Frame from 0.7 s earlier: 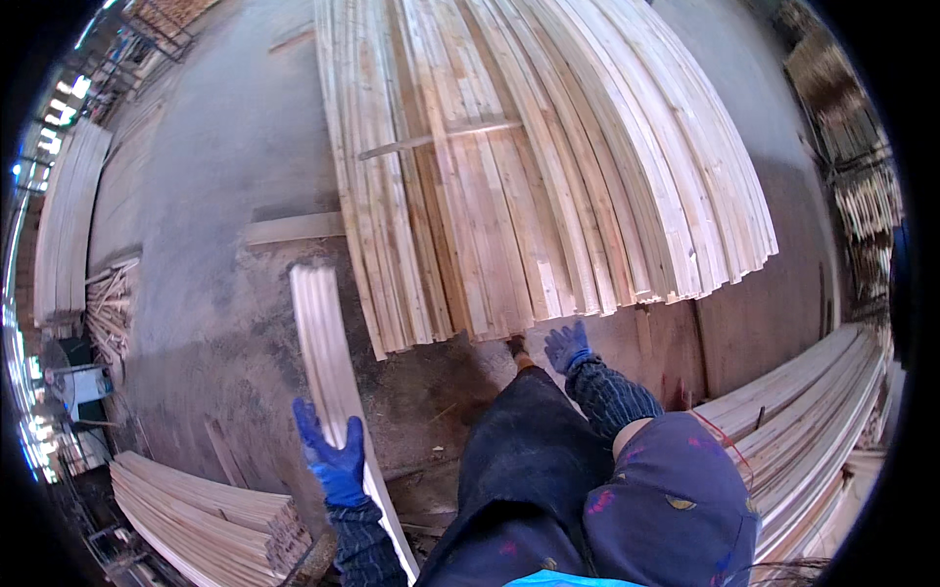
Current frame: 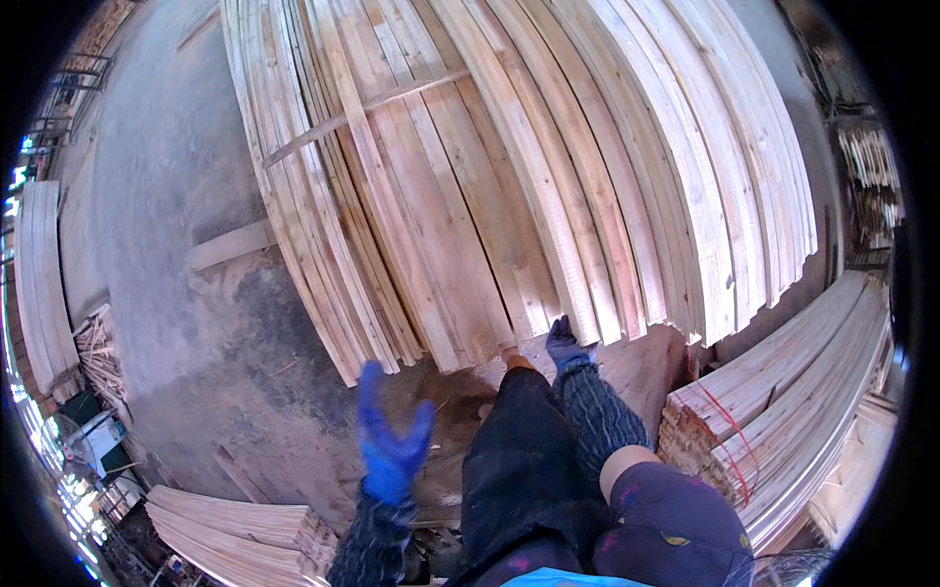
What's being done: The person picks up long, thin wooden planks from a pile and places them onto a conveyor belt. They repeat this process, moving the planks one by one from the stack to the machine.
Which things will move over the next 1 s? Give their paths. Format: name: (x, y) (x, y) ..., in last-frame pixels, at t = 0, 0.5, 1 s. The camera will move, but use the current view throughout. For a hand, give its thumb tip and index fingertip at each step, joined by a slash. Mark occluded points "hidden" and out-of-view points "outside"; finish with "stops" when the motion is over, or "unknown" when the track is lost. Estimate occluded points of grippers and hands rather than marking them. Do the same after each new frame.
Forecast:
long thin wooden plank: (524, 147) (451, 135) (455, 103)
left hand: (423, 408)/(370, 370) (518, 295)/(487, 280) (509, 298)/(495, 295)
right hand: (590, 326)/(571, 313) (544, 328)/(532, 328) (505, 335)/(511, 311)

